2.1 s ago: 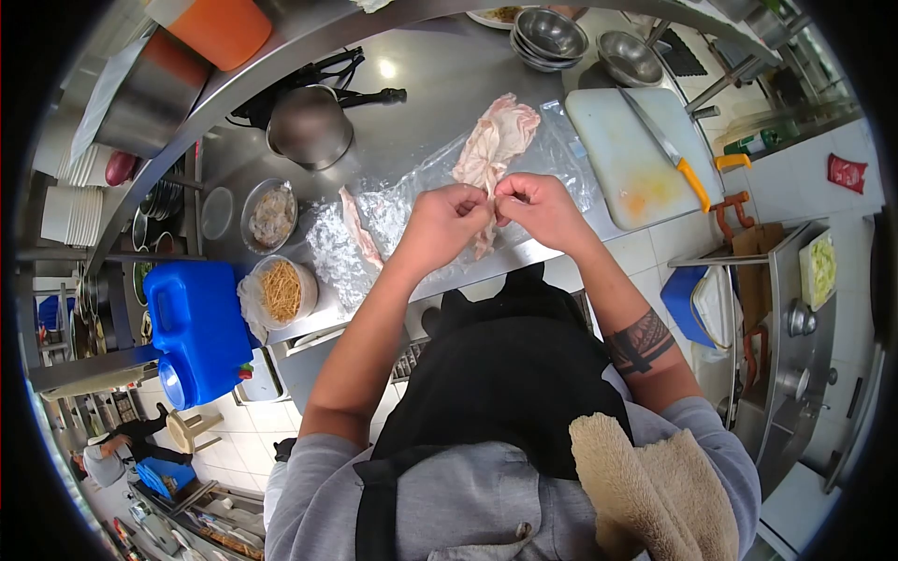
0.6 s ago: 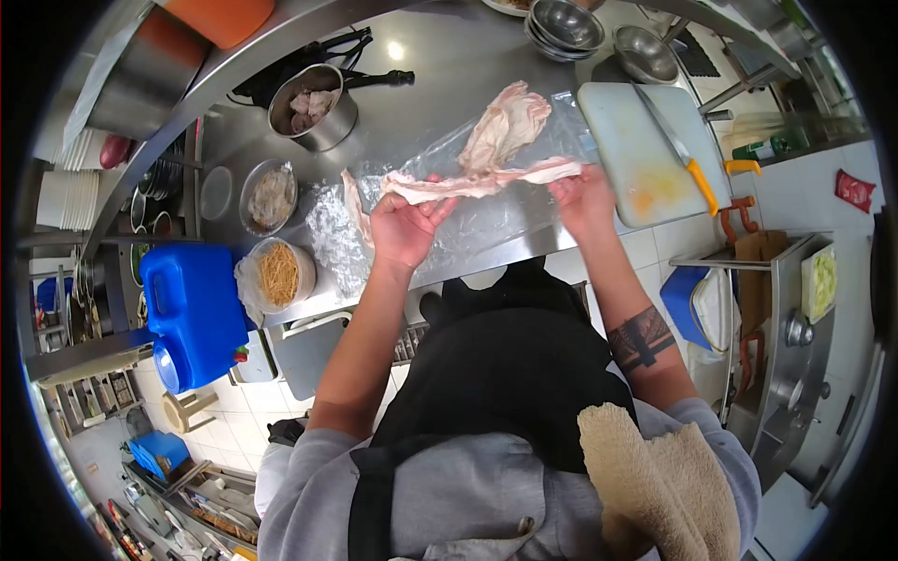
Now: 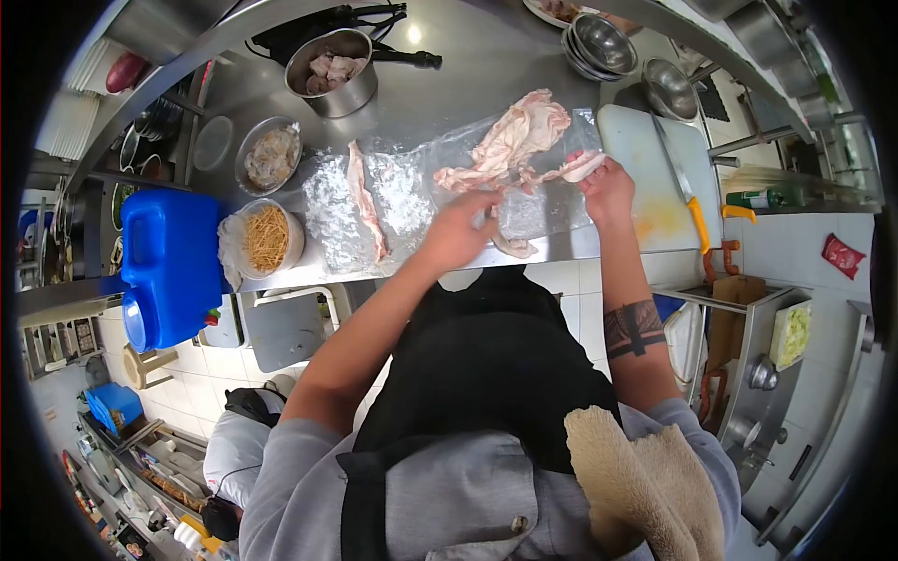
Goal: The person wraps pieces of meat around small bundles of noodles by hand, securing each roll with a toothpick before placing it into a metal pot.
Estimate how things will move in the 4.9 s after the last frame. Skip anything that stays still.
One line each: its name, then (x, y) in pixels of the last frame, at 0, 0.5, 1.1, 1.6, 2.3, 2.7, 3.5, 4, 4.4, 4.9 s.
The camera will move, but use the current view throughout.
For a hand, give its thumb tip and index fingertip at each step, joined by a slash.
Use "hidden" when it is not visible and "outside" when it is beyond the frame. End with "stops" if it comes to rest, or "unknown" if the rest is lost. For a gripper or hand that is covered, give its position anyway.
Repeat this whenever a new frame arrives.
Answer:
raw bacon strip with white fat: (575, 167) (658, 139) (435, 164) (354, 202) (363, 194) (358, 195) (359, 193) (353, 191) (350, 194) (344, 210)
left hand: (489, 212)/(493, 198) (507, 221)/(518, 206) (428, 206)/(436, 199) (361, 236)/(367, 235) (374, 236)/(377, 241) (373, 237)/(369, 248) (361, 240)/(353, 233) (371, 248)/(369, 222) (365, 257)/(365, 228) (382, 253)/(376, 239)
right hand: (605, 155)/(585, 148) (692, 123)/(678, 112) (432, 144)/(439, 131) (342, 180)/(344, 169) (343, 154)/(342, 149) (345, 148)/(341, 142) (352, 136)/(348, 128) (357, 182)/(351, 176) (357, 201)/(354, 198) (295, 181)/(291, 171)

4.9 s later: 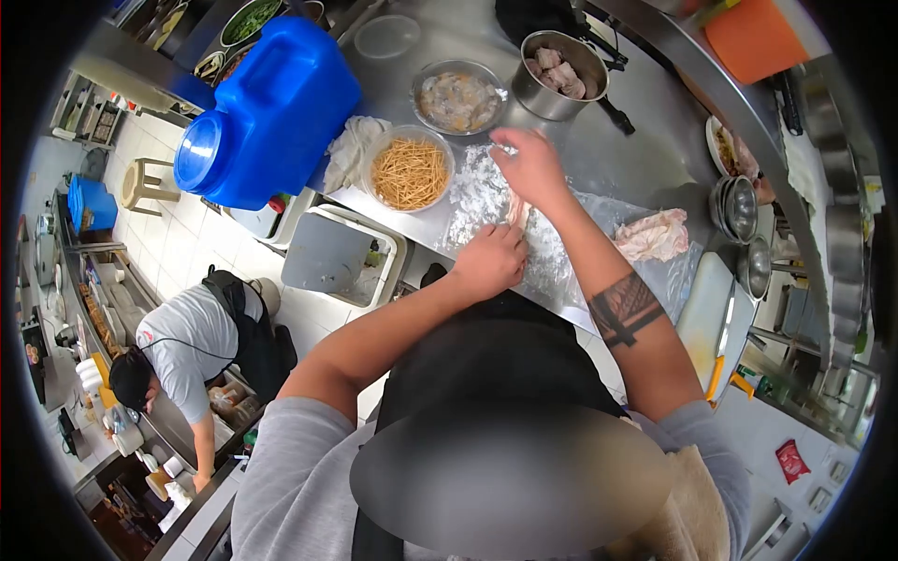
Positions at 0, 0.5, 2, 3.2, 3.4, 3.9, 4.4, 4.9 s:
raw bacon strip with white fat: (518, 208) (515, 204) (534, 192) stops
left hand: (518, 264)/(520, 249) (512, 262)/(521, 248) (522, 251)/(537, 244) (523, 248)/(535, 233) (521, 246)/(532, 233) (524, 219)/(526, 213) (517, 230)/(532, 217) (525, 228)/(525, 223)
right hand: (496, 149)/(497, 137) (437, 112)/(435, 100) (537, 239)/(532, 226) (534, 242)/(537, 233) (529, 247)/(531, 237) (523, 239)/(529, 233) stops

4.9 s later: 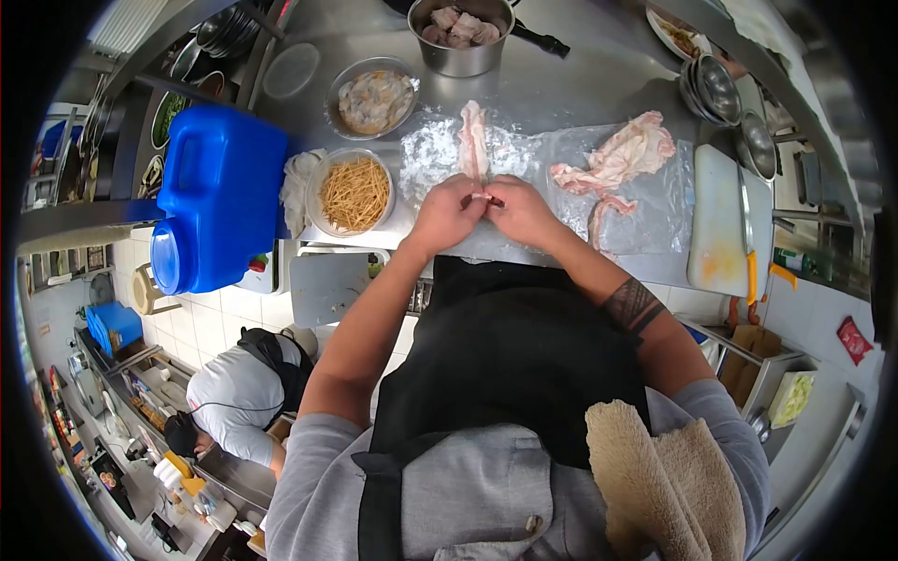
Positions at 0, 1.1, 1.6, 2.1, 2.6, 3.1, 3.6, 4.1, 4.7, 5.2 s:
left hand: (483, 197)/(481, 191) (482, 215)/(481, 193) (483, 215)/(481, 200) (479, 207)/(478, 188) (490, 216)/(485, 192) (485, 211)/(480, 187) (483, 199)/(478, 187) (477, 194)/(475, 187) (476, 204)/(482, 187) (476, 177)/(467, 177)
right hand: (485, 204)/(487, 198) (489, 214)/(488, 204) (492, 211)/(487, 199) (490, 195)/(495, 187) (488, 202)/(488, 196) (494, 208)/(490, 198) (496, 197)/(493, 181) (494, 203)/(491, 192) (495, 201)/(488, 190) (486, 182)/(491, 183)

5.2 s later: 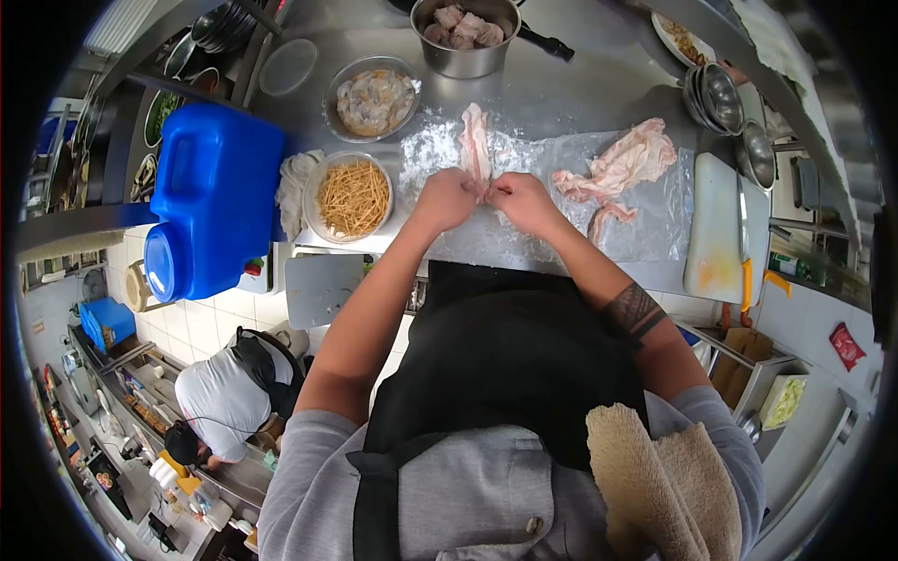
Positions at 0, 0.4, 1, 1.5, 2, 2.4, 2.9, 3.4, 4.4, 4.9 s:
raw bacon strip with white fat: (476, 153) (478, 150) (474, 149) (475, 146) (477, 144) (478, 138) (481, 133) (479, 123) (489, 148) (477, 162)
left hand: (478, 183)/(468, 182) (473, 189)/(470, 172) (477, 210)/(483, 187) (478, 183)/(479, 165) (483, 156)/(463, 166) (477, 170)/(487, 151) (473, 137)/(470, 127) (478, 131)/(476, 110) (474, 127)/(498, 128) (461, 134)/(473, 136)
right hand: (487, 188)/(492, 189) (494, 183)/(495, 173) (486, 192)/(483, 181) (490, 184)/(488, 169) (490, 155)/(495, 158) (494, 154)/(499, 150) (486, 132)/(486, 119) (490, 118)/(492, 114) (492, 142)/(488, 128) (492, 164)/(491, 158)

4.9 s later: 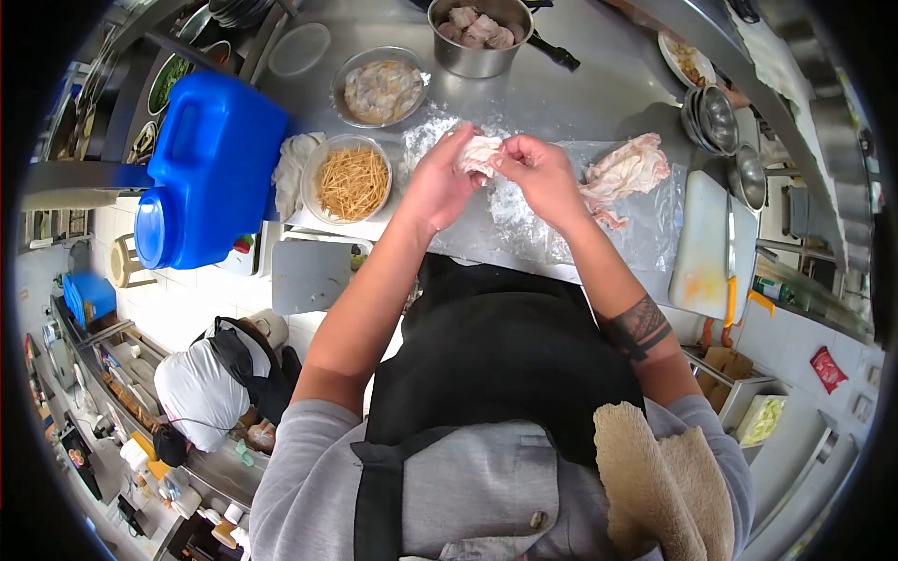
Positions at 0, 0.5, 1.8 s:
left hand: (468, 125)/(479, 129) (475, 131)/(483, 126) (494, 150)/(491, 156)

